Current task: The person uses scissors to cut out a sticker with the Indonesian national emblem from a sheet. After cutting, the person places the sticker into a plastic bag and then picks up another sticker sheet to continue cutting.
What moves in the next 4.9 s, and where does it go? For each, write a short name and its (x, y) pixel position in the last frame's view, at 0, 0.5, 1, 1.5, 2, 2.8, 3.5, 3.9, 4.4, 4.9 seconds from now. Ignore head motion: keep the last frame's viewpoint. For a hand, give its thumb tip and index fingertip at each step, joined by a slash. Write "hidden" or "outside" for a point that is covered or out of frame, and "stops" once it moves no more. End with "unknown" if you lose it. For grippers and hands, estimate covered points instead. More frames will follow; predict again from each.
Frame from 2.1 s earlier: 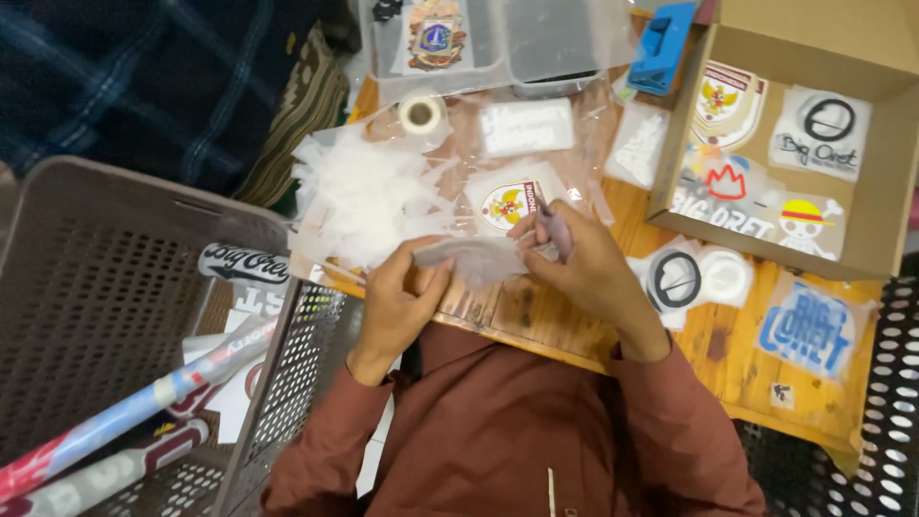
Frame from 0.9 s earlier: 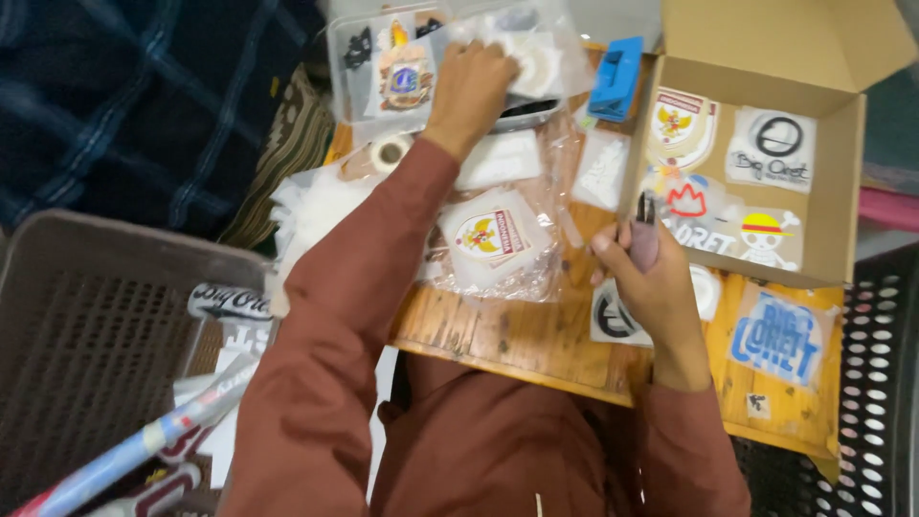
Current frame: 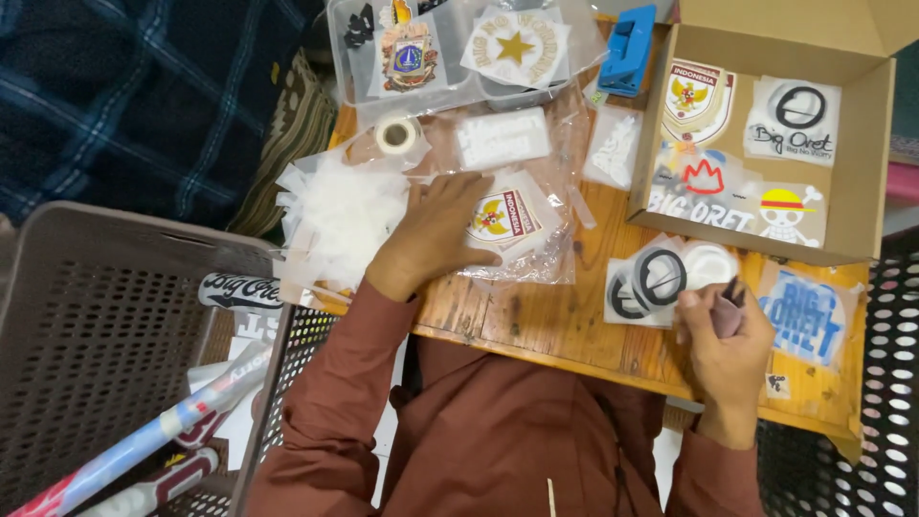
pink thread snips: (728, 309) (744, 322) (749, 327) (723, 338) (750, 349) (767, 354) stops
black ring logo sticker stack: (650, 281) (650, 281) (670, 291) (658, 310) (656, 313) (696, 284) (674, 280) (674, 276) (685, 278) (649, 268)
left hand: (495, 265)/(491, 181) (492, 264)/(500, 189) (663, 341)/(683, 298) (642, 342)/(654, 280) (623, 346)/(633, 279) (658, 288)/(693, 230) (647, 283)/(652, 231) (643, 277)/(657, 240) (647, 314)/(659, 252) (500, 227)/(494, 186)
right hand: (686, 292)/(700, 316) (689, 311)/(733, 316) (708, 312)/(725, 311) (689, 318)/(712, 307) (714, 353)/(729, 320) (691, 301)/(715, 273) (673, 291)/(692, 260) (679, 288)/(675, 261) (676, 276)/(685, 257) (661, 270)/(648, 259)

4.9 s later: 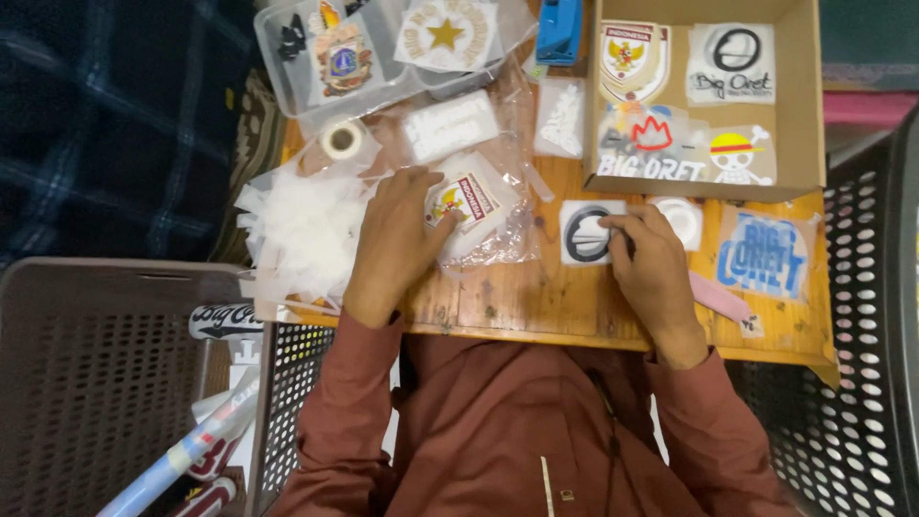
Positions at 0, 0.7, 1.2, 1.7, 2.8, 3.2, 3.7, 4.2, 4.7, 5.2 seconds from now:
black ring logo sticker stack: (590, 233) (564, 251) stops
stack of Indonesia emblem stickers: (462, 204) (462, 204) (457, 207) (461, 156) (519, 105) (485, 181) (460, 207) (447, 203) (431, 218) (431, 218)
single Indonesia emblem sticker sheet: hidden hidden hidden hidden (576, 118) (590, 114) (582, 130) (563, 144) (563, 152) (571, 88)
left hand: (454, 216)/(441, 177) (458, 232)/(425, 178) (452, 237)/(428, 172) (476, 180)/(450, 147) (507, 90)/(508, 75) (471, 159)/(478, 129) (443, 195)/(437, 165) (425, 190)/(410, 174) (475, 159)/(448, 128) (545, 106)/(553, 76)
right hand: (618, 233)/(603, 225) (597, 226)/(603, 202) (492, 213)/(499, 155) (500, 170)/(509, 113) (587, 102)/(607, 68) (599, 98)/(619, 72) (591, 116)/(608, 88) (571, 132)/(584, 107) (571, 138)/(585, 107) (685, 235)/(698, 238)

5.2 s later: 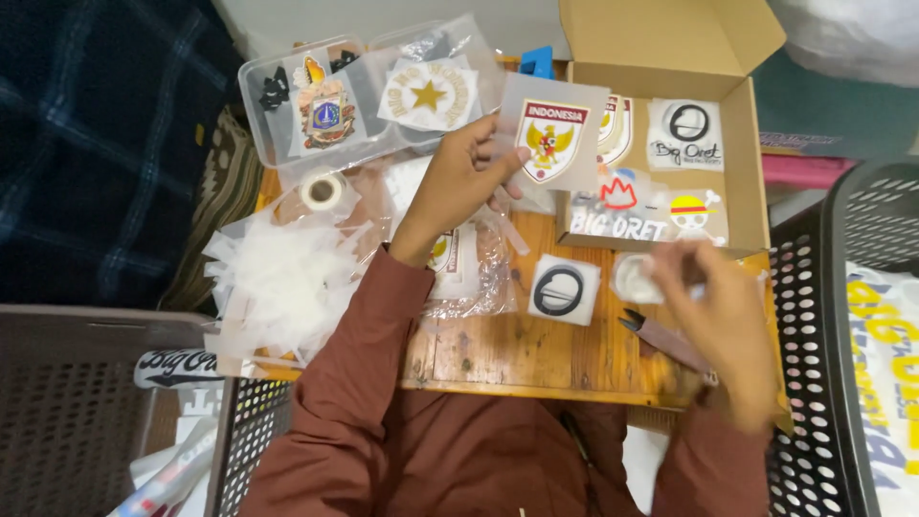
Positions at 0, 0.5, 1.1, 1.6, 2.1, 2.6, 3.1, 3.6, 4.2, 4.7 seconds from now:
pink thread snips: (666, 342) (655, 361) (641, 152) (621, 142) (603, 145) (541, 200) stops
single Indonesia emblem sticker sheet: (549, 138) (536, 142) (560, 185) (548, 145) (533, 128) (497, 102) (509, 110) (522, 118) stops
left hand: (527, 152)/(533, 127) (515, 156)/(518, 128) (539, 183)/(546, 165) (559, 165)/(548, 150) (545, 147)/(528, 134) (522, 128)/(495, 119) (525, 136)/(503, 121) (534, 145)/(513, 118) (539, 152)/(516, 132) (537, 150)/(516, 134)
right hand: (648, 267)/(658, 269) (653, 375)/(654, 340) (597, 162)/(604, 150) (597, 135)/(598, 138) (598, 142)/(590, 147) (570, 176)/(535, 175) (569, 179)/(535, 181) (578, 171)/(543, 173) (578, 173)/(547, 186) (578, 176)/(540, 177)

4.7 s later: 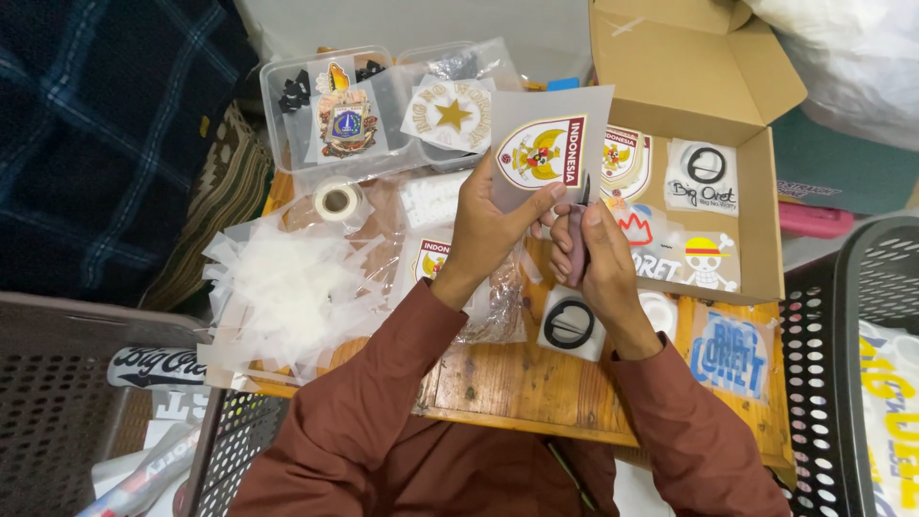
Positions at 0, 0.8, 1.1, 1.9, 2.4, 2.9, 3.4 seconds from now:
single Indonesia emblem sticker sheet: (544, 154) (545, 152) (547, 153) (552, 157) (557, 163) (557, 163) (561, 171)
left hand: (563, 183)/(542, 165) (561, 187)/(539, 161) (562, 188)/(541, 160) (565, 192)/(545, 162) (569, 200)/(551, 172) (570, 202)/(550, 169) (577, 210)/(559, 175)
right hand: (596, 210)/(557, 208) (598, 211)/(561, 212) (595, 211)/(563, 214) (596, 209)/(567, 215) (604, 208)/(574, 219) (603, 206)/(574, 216) (611, 203)/(580, 212)

